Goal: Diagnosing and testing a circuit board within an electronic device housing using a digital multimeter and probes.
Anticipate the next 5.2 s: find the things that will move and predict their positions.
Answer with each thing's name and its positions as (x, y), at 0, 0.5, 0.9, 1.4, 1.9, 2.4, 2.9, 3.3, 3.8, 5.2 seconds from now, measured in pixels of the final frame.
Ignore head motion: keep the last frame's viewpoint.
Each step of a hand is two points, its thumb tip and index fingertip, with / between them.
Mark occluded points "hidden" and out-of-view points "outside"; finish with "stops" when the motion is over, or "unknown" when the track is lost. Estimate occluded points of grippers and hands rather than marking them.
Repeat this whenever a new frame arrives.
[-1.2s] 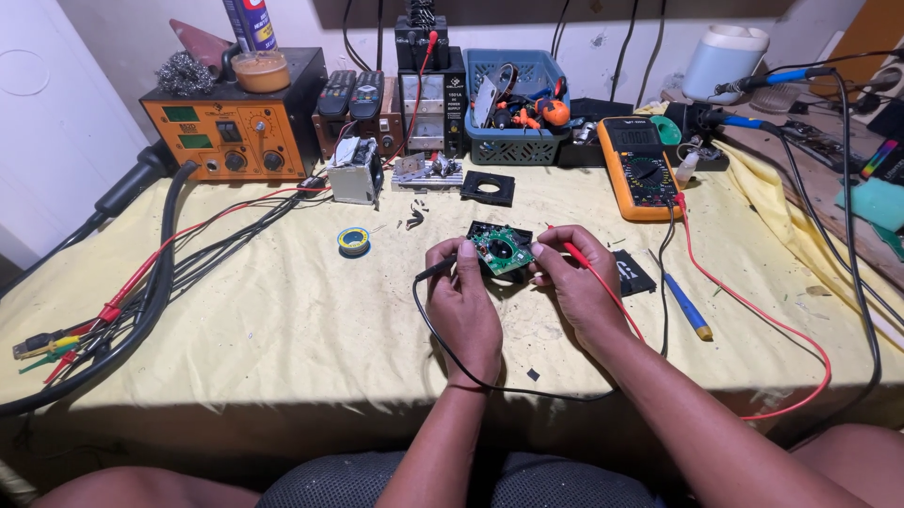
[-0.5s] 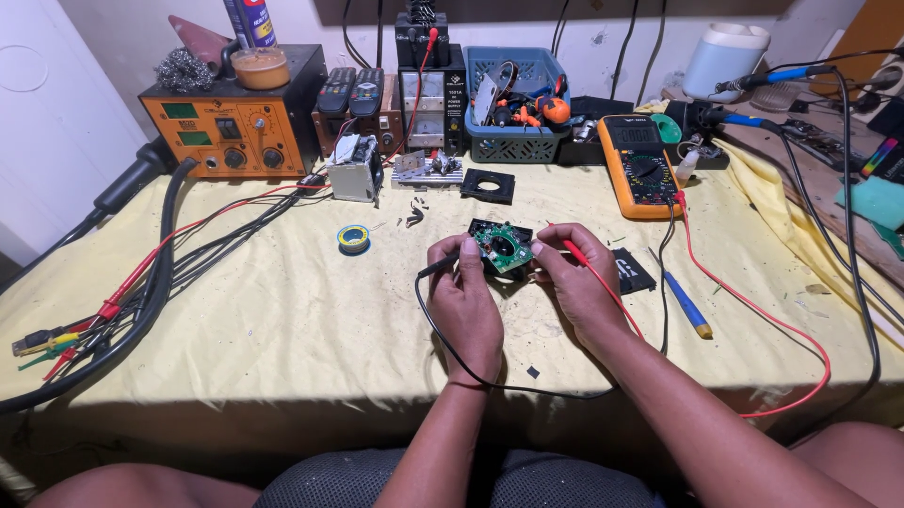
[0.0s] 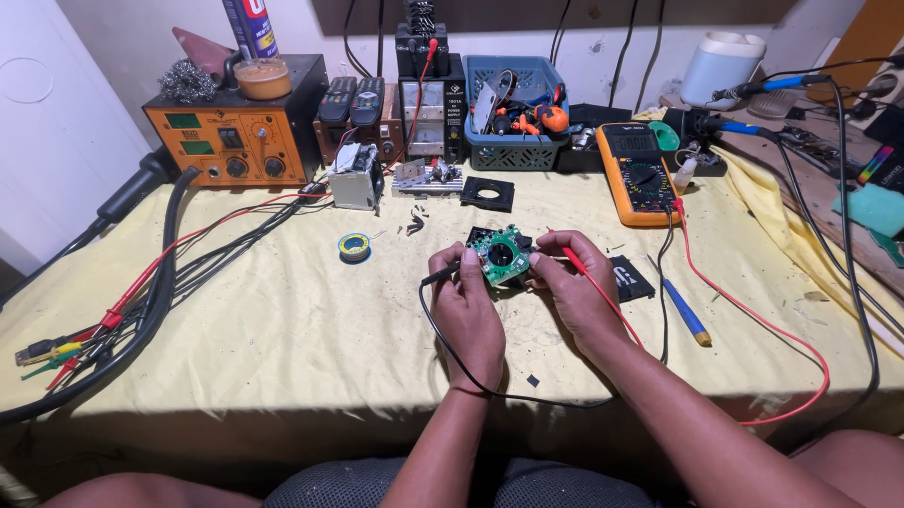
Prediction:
left hand: (465, 253)/(468, 254) (468, 255)/(473, 259) (468, 256)/(475, 262) (469, 256)/(476, 262) (469, 257)/(475, 262) (464, 256)/(471, 263) (461, 255)/(473, 249) (458, 256)/(465, 247) (457, 253)/(459, 241) (452, 252)/(455, 237)
right hand: (531, 256)/(535, 241) (527, 259)/(532, 244) (526, 257)/(532, 244) (527, 251)/(530, 242) (533, 248)/(531, 242) (548, 243)/(538, 234) (559, 228)/(556, 215) (559, 230)/(555, 217) (557, 230)/(553, 218) (547, 238)/(552, 219)

